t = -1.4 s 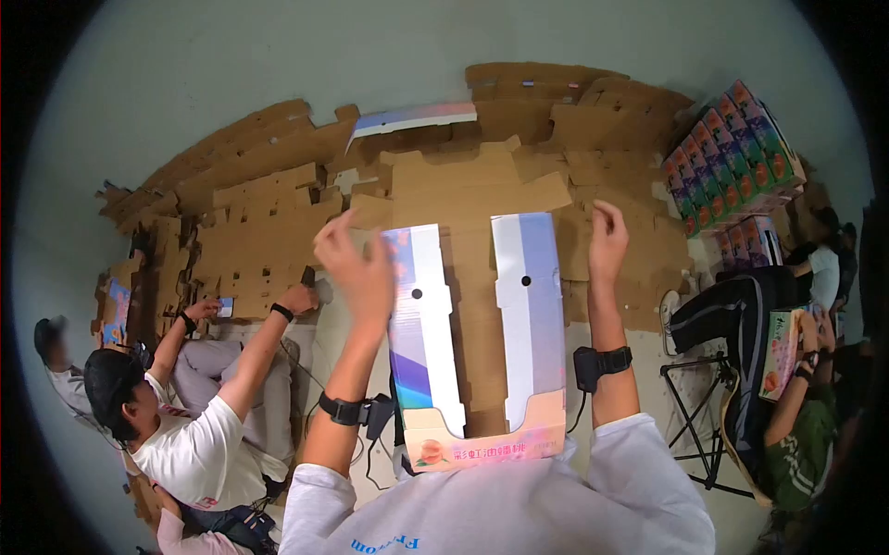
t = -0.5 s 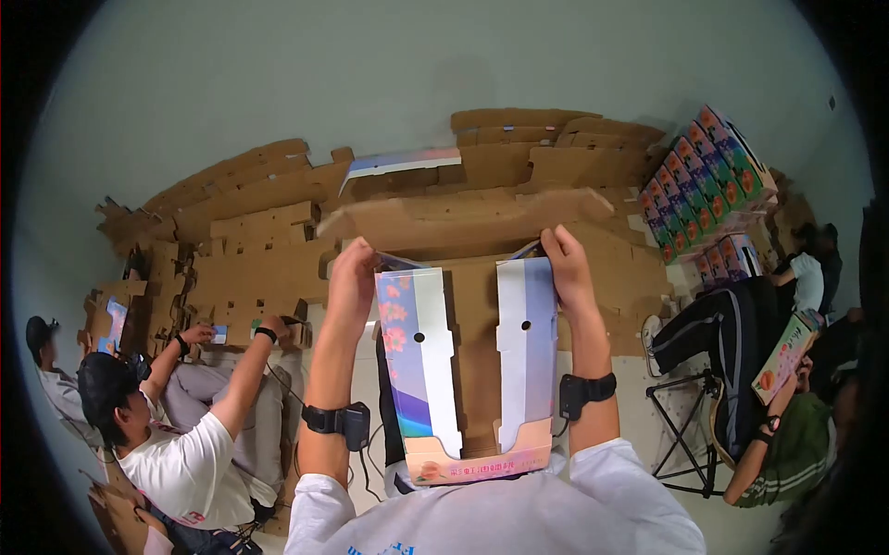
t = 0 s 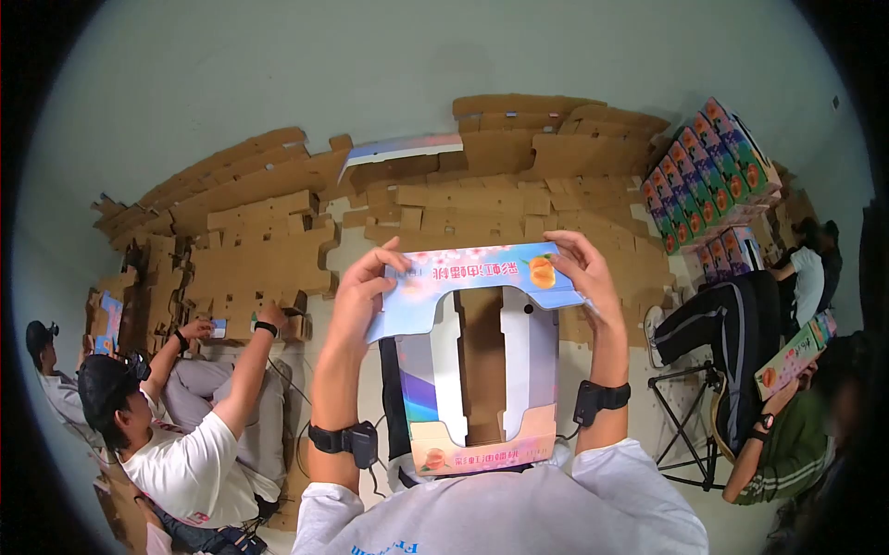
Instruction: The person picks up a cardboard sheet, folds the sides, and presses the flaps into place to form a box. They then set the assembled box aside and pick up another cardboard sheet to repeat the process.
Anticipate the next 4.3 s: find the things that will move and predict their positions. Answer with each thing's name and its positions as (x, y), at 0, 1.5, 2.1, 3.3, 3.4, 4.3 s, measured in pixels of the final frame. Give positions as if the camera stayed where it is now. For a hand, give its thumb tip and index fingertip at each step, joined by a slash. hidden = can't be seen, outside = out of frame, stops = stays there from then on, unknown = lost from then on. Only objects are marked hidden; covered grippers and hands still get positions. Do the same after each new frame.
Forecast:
left hand: (394, 287)/(399, 277) (397, 292)/(411, 301) (398, 307)/(415, 304) (402, 298)/(416, 292) (402, 298)/(416, 291) (385, 309)/(378, 299)
right hand: (550, 260)/(549, 236) (553, 284)/(557, 287) (547, 275)/(556, 300) (547, 260)/(548, 274) (547, 261)/(548, 275) (540, 266)/(542, 283)

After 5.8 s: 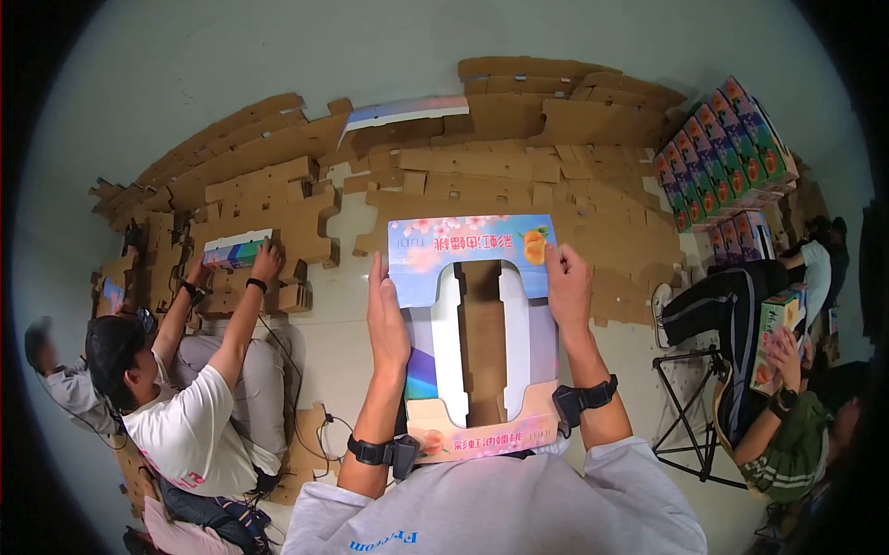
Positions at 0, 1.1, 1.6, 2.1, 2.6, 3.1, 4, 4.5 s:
left hand: (388, 279)/(387, 259) (380, 284)/(392, 282) (401, 279)/(403, 278) (399, 279)/(400, 257) (393, 283)/(408, 270) (397, 283)/(407, 272) (406, 281)/(404, 279) (413, 273)/(411, 265)
right hand: (549, 245)/(558, 270) (549, 243)/(557, 268) (548, 235)/(559, 268) (550, 238)/(552, 252) (550, 237)/(550, 251) (545, 236)/(548, 247) (550, 249)/(545, 252) (556, 251)/(549, 255)

